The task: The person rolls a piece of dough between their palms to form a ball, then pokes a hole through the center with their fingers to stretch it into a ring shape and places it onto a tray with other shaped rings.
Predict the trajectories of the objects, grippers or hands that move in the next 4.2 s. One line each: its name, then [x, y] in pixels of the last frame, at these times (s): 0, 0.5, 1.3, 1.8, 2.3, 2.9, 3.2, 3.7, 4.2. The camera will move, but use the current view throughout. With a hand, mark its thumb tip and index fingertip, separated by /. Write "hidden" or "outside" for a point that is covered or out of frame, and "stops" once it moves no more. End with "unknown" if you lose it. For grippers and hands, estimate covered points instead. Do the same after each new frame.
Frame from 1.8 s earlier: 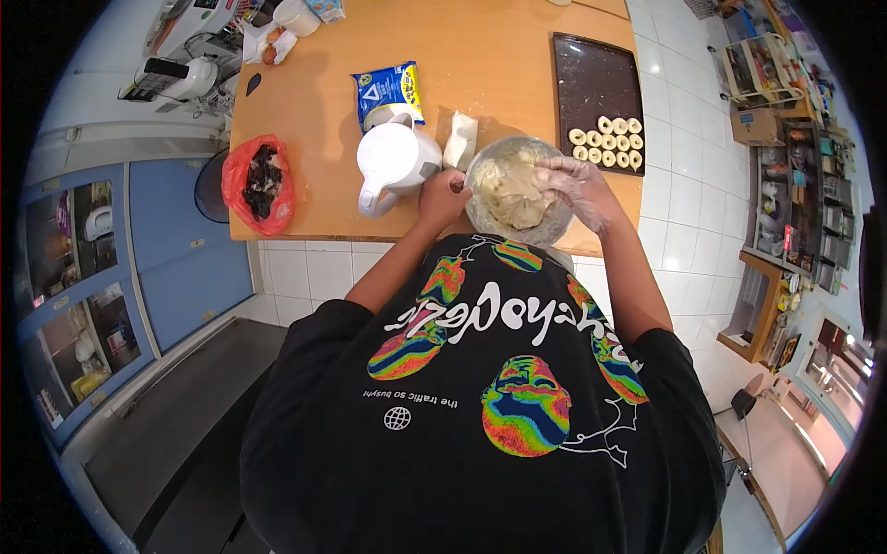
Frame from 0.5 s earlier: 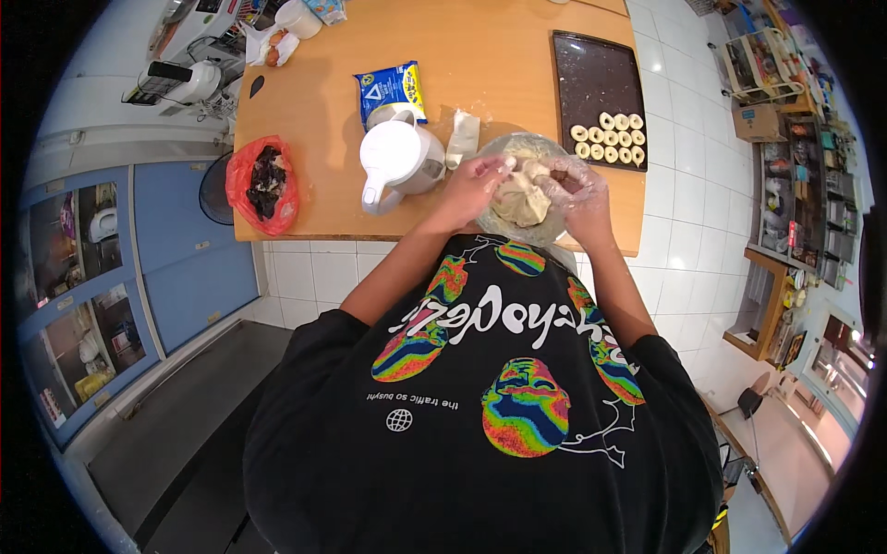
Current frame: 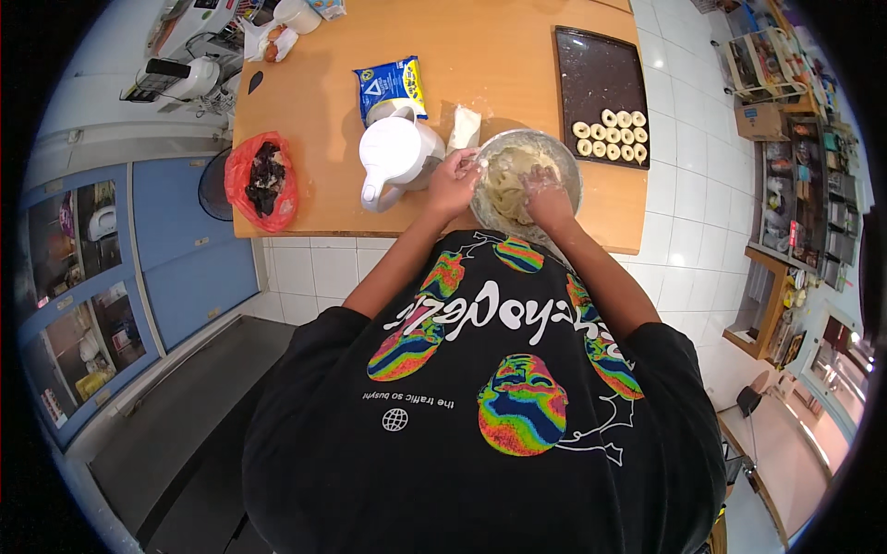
small piece of dough: hidden hidden hidden hidden [529, 169] [532, 164] [561, 156] [498, 195] hidden
left hand: [480, 168]/[477, 152] [472, 168]/[468, 152] [476, 182]/[471, 164] [488, 171]/[480, 151] [523, 176]/[519, 156] [506, 155]/[515, 150] [454, 129]/[489, 128] [444, 137]/[507, 127] [478, 141]/[528, 94]
right hand: [525, 196]/[527, 180] [534, 192]/[533, 185] [542, 198]/[539, 188] [577, 140]/[555, 132] [584, 135]/[549, 133] [538, 176]/[539, 153] [553, 173]/[554, 155] [547, 215]/[531, 164] [559, 228]/[544, 118]

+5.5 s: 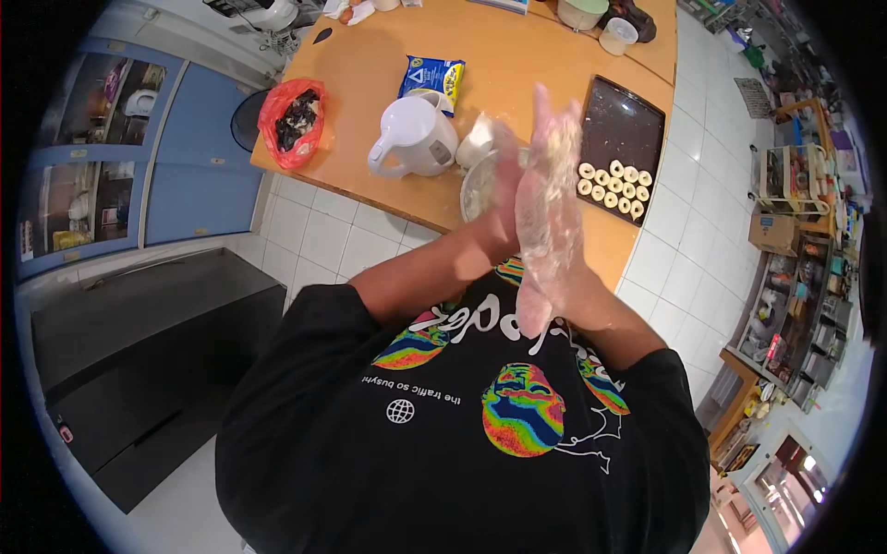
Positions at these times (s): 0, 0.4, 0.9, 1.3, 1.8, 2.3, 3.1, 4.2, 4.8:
small piece of dough: hidden hidden hidden hidden [510, 227] [528, 222] [550, 216] hidden hidden
left hand: [472, 129]/[553, 85] [490, 132]/[537, 76] [446, 139]/[526, 88] [473, 161]/[519, 91] [426, 136]/[526, 88] [497, 187]/[554, 110] [508, 126]/[551, 116] [522, 124]/[568, 110] [507, 113]/[553, 106]
right hand: [514, 300]/[525, 154] [521, 207]/[563, 87] [510, 290]/[504, 129] [495, 254]/[505, 143] [501, 231]/[543, 112] [527, 216]/[633, 121] [537, 261]/[557, 132] [579, 166]/[614, 104] [528, 203]/[558, 131]

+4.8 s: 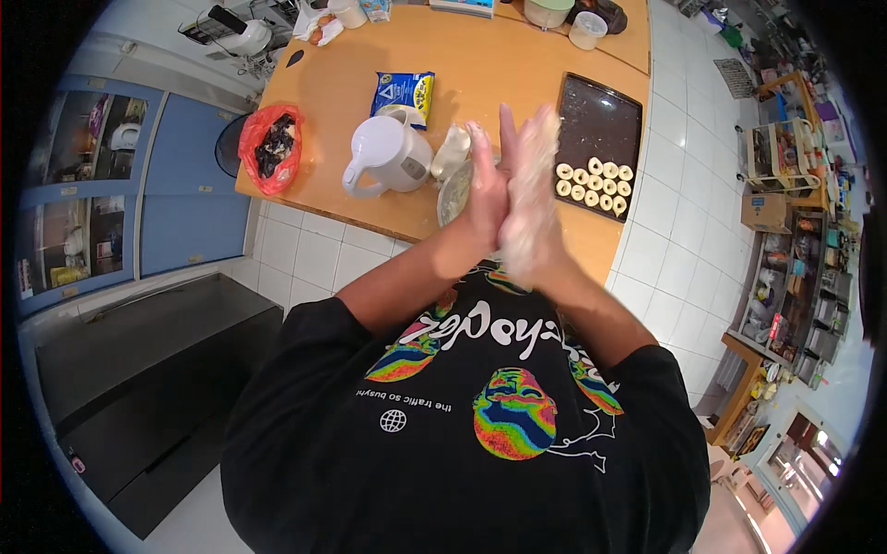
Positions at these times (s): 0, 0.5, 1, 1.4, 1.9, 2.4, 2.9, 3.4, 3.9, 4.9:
small piece of dough: hidden [526, 177] [524, 208] [522, 231] hidden hidden hidden hidden [373, 241] hidden
left hand: [462, 129]/[514, 114] [466, 132]/[522, 109] [445, 128]/[498, 128] [466, 152]/[548, 142] [384, 154]/[464, 123] [351, 162]/[432, 134] [343, 159]/[445, 153] [341, 158]/[421, 142] [336, 162]/[426, 151] [369, 152]/[454, 147]
right hand: [489, 218]/[513, 142] [528, 189]/[531, 98] [501, 271]/[495, 186] [507, 275]/[518, 153] [428, 318]/[415, 178] [355, 312]/[337, 177] [348, 247]/[377, 142] [298, 298]/[306, 177] [324, 261]/[347, 148] [359, 284]/[382, 167]

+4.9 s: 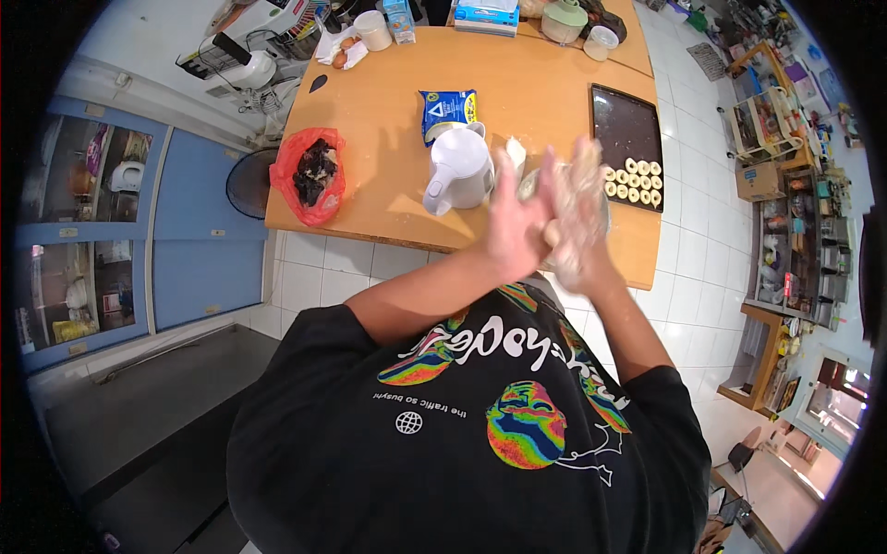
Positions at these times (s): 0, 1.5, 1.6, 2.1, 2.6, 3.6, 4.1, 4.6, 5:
left hand: [498, 155]/[567, 152] [505, 134]/[558, 113] [540, 146]/[578, 127] [511, 135]/[577, 123] [547, 149]/[589, 138] [529, 152]/[573, 136] [528, 146]/[577, 135] [556, 149]/[594, 139] [545, 145]/[588, 137]
right hand: [539, 279]/[541, 164] [573, 214]/[548, 131] [568, 203]/[547, 119] unknown

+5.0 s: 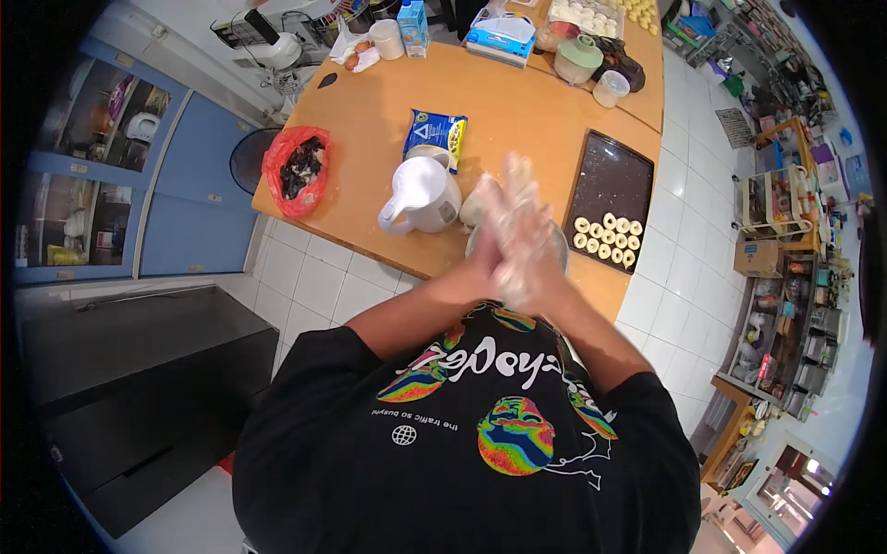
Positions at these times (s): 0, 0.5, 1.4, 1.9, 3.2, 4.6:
left hand: [485, 192]/[544, 187] [470, 196]/[526, 171] [478, 190]/[547, 194] [495, 204]/[546, 195] [471, 199]/[520, 177] [480, 196]/[541, 191]
right hand: [489, 267]/[490, 181] [491, 279]/[497, 201] [507, 263]/[506, 189] [502, 247]/[508, 176] [474, 297]/[473, 209] [469, 298]/[481, 201]

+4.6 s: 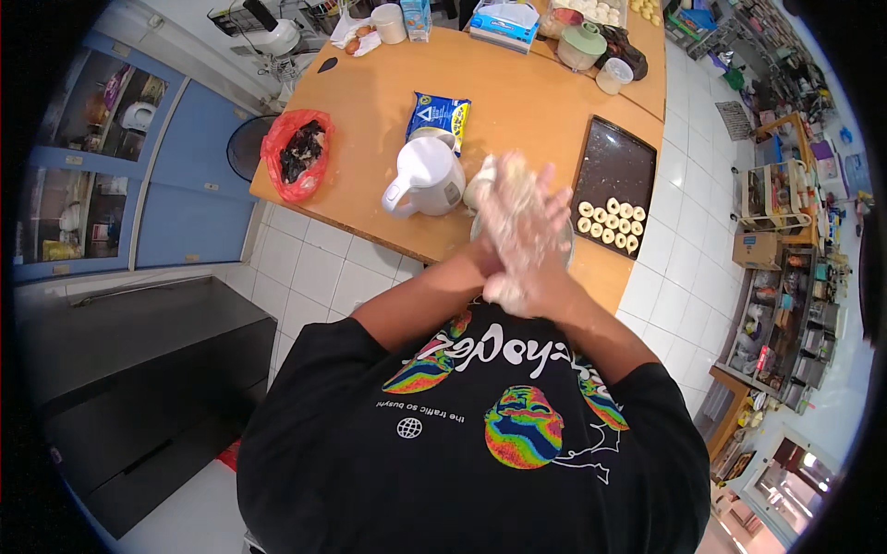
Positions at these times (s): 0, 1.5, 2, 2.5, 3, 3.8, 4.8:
small piece of dough: hidden [536, 233] [538, 237] hidden hidden [442, 213] [440, 209]
left hand: [492, 173]/[552, 171] [471, 168]/[549, 159] [481, 171]/[553, 167] [469, 184]/[532, 174] [478, 162]/[551, 169] [394, 163]/[467, 154] [399, 159]/[460, 159]
right hand: [486, 273]/[497, 174] [504, 246]/[519, 169] [519, 258]/[546, 174] [483, 278]/[499, 199] [464, 278]/[471, 193] [516, 245]/[528, 225] [507, 244]/[520, 226]

